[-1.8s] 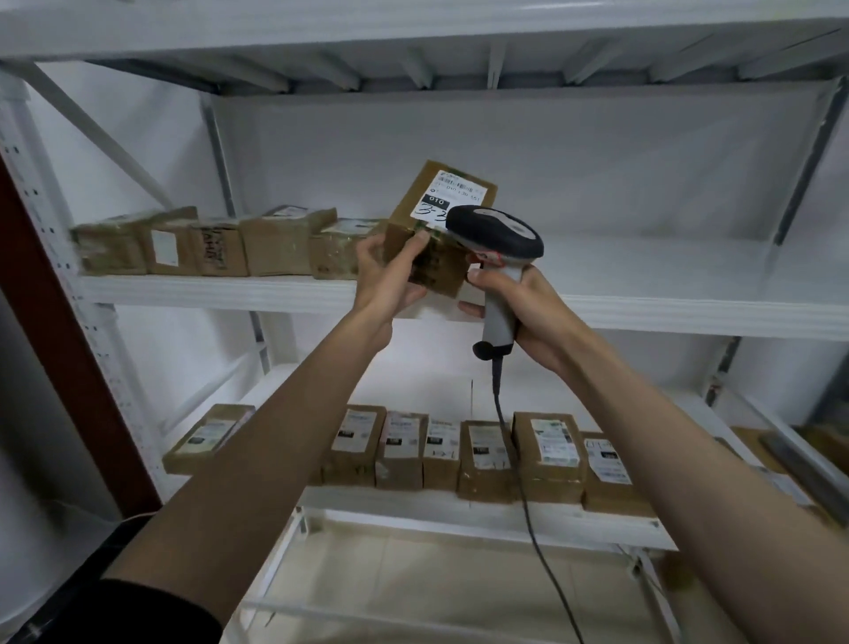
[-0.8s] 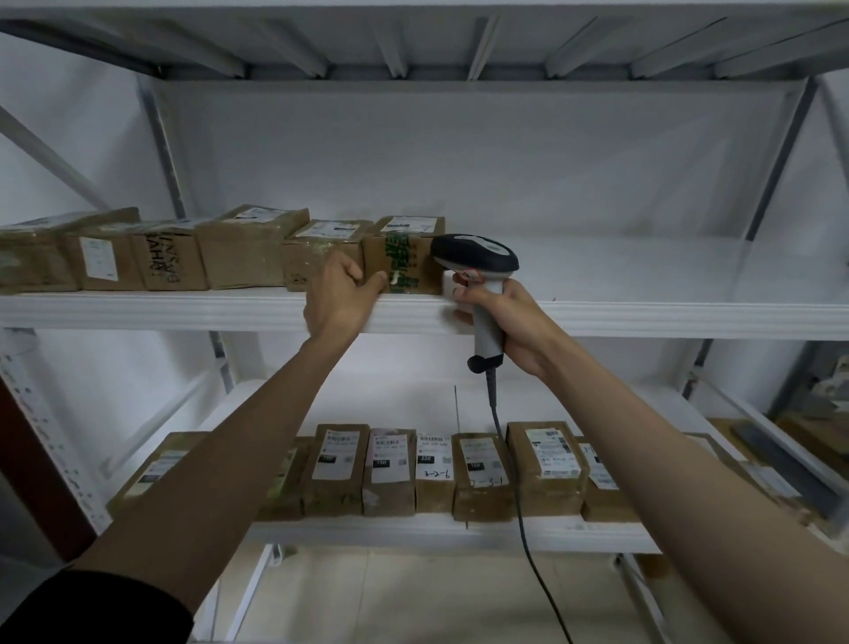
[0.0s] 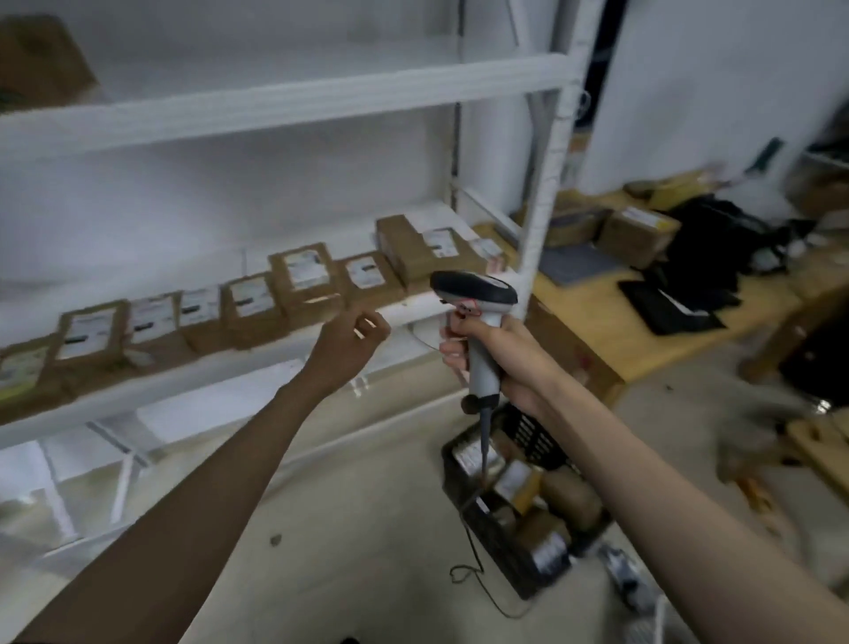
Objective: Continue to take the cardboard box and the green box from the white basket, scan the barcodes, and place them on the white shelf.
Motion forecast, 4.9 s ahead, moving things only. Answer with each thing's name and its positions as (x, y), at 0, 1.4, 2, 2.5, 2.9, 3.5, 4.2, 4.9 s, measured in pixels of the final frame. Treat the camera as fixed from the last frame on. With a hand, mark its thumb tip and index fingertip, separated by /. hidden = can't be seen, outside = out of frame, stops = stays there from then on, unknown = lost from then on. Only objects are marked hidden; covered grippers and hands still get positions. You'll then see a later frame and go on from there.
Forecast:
gray and black barcode scanner: (480, 319) outside outside outside outside (682, 574) (340, 515) (356, 385)
green box: hidden outside outside outside outside (587, 555) (88, 521) (89, 346)
left hand: (382, 327)/(382, 334) outside outside outside outside/(714, 640) (561, 557)/(517, 511) (72, 549)/outside (69, 393)/outside
right hand: (449, 327)/(450, 324) outside outside outside outside (655, 579)/(648, 575) (305, 552)/(297, 546) (328, 419)/(328, 407)

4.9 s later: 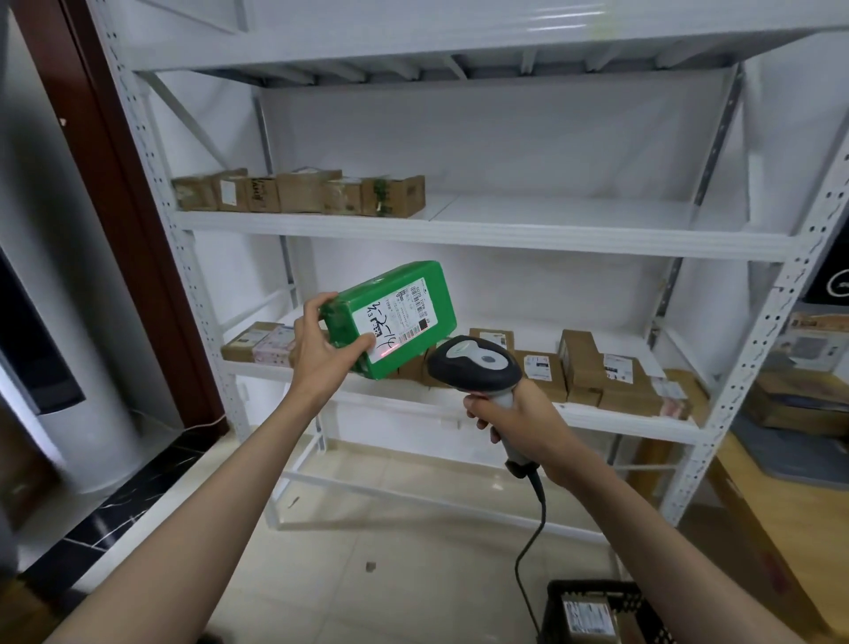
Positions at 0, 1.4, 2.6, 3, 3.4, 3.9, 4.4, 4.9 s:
gray and black barcode scanner: (490, 388) (477, 177) (482, 205) (564, 285) (719, 505) outside outside outside
green box: (391, 319) (436, 168) (434, 192) stops
left hand: (371, 337)/(337, 293) (440, 169)/(416, 169) (434, 218)/(429, 213) (500, 295)/(496, 291) (618, 481)/(612, 478) outside outside outside
right hand: (468, 399)/(471, 391) (460, 176)/(461, 169) (466, 207)/(467, 200) (542, 287)/(543, 284) (684, 497)/(688, 495) outside outside outside

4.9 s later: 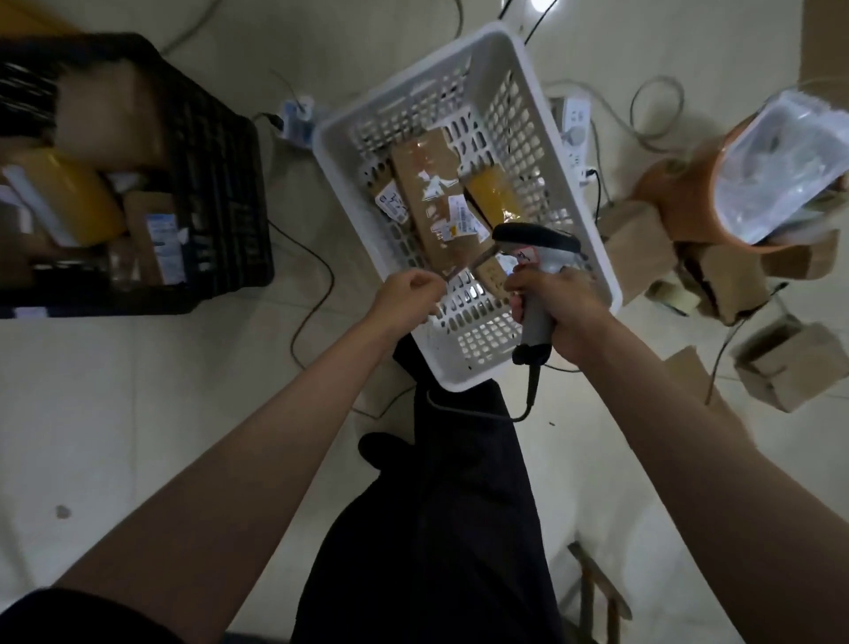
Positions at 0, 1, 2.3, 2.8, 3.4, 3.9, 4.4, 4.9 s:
gray and black barcode scanner: (536, 272) (507, 226) hidden hidden hidden hidden hidden hidden
long cardboard box with torn labels: (439, 202) (455, 190) hidden hidden hidden hidden hidden hidden
left hand: (442, 282)/(448, 284) (455, 236)/(427, 218) unknown
right hand: (507, 289)/(515, 277) (484, 234)/(477, 223) unknown

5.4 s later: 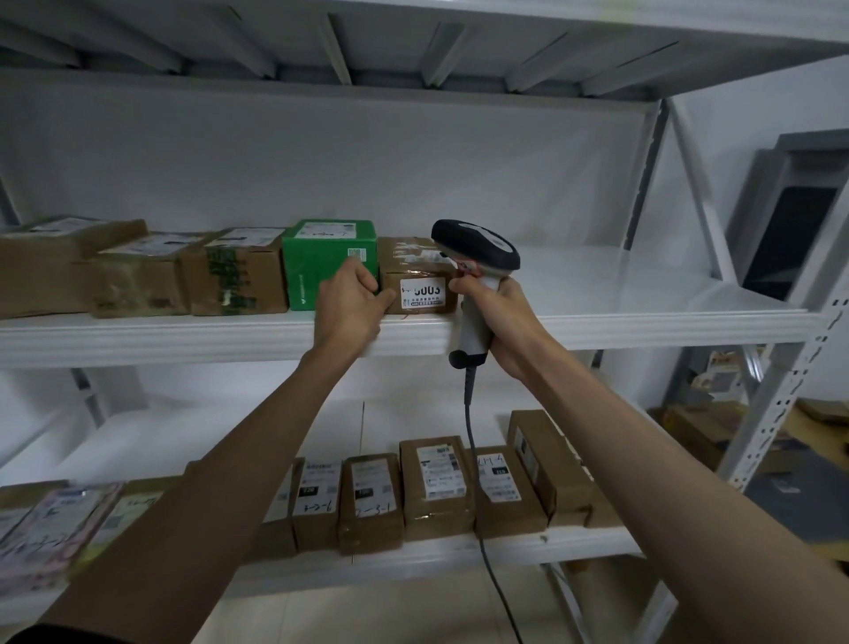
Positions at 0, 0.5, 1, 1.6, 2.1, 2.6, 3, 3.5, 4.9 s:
gray and black barcode scanner: (476, 275) (650, 408) outside hidden hidden hidden outside hidden outside
left hand: (392, 290)/(372, 288) (546, 382)/(532, 394) outside unknown
right hand: (452, 288)/(448, 277) (614, 417)/(610, 404) outside unknown

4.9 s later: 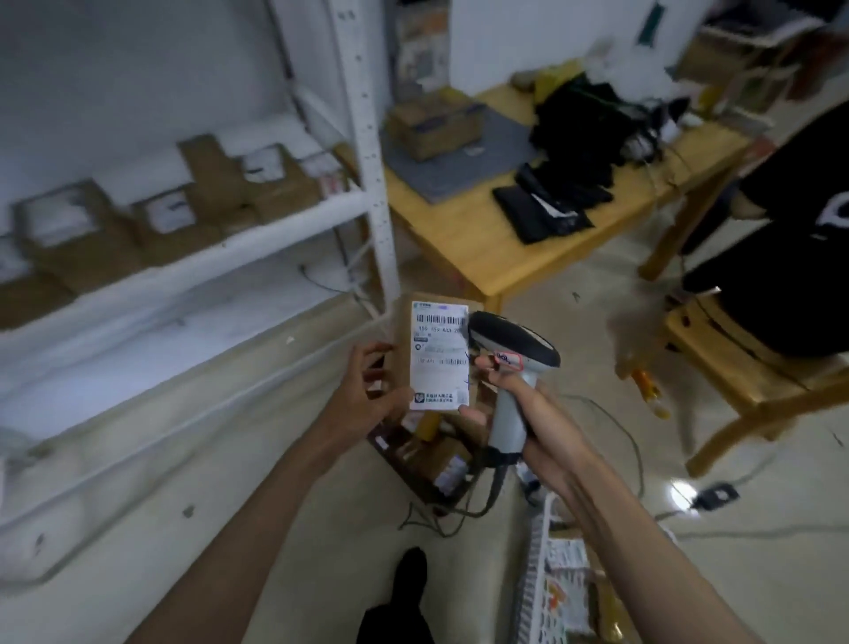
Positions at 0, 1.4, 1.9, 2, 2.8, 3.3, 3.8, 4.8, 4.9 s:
gray and black barcode scanner: (512, 372) outside outside outside outside outside (57, 89) outside outside
cardboard box with large white label: (438, 356) outside outside outside outside outside stops
left hand: (412, 390)/(392, 349) outside outside outside outside outside outside (647, 583)/(650, 576) (663, 607)/(659, 600)
right hand: (487, 376)/(476, 363) outside outside outside outside outside (18, 98)/(26, 99) outside outside

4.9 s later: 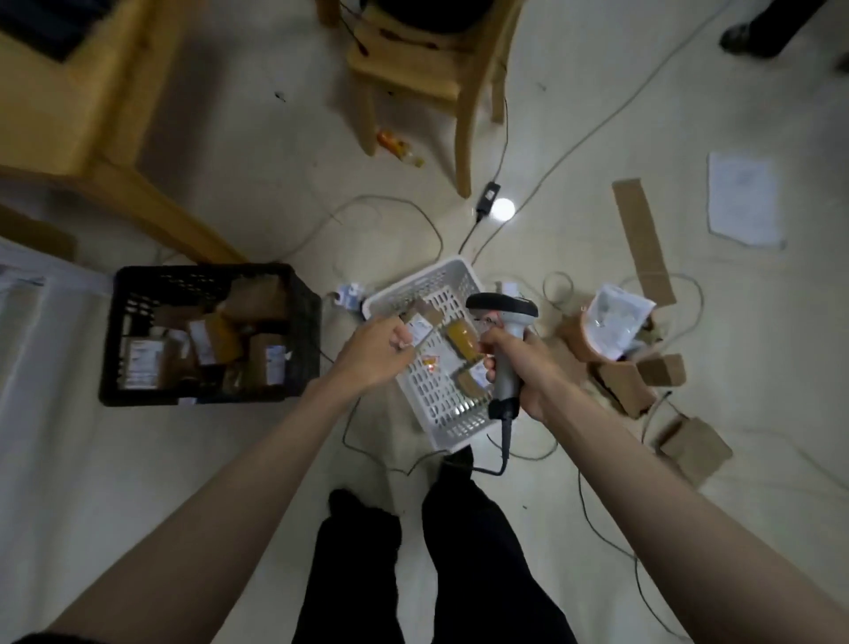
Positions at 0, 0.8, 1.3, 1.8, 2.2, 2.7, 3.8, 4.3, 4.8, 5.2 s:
gray and black barcode scanner: (504, 339) (489, 384) (477, 375) (475, 376) (447, 353) (255, 320) hidden hidden hidden hidden
small cardboard box with blue-marked label: (475, 378) (475, 378) (469, 380) (459, 383) (421, 354) (211, 341) hidden hidden hidden hidden
left hand: (413, 350)/(408, 346) (460, 382)/(456, 387) (465, 386)/(464, 376) (465, 372)/(453, 371) (408, 365)/(397, 356) (203, 369)/(170, 357) unknown
right hand: (482, 340)/(486, 332) (479, 384)/(482, 382) (469, 376)/(466, 377) (466, 376)/(462, 375) (432, 356)/(428, 355) (229, 335)/(235, 324) unknown

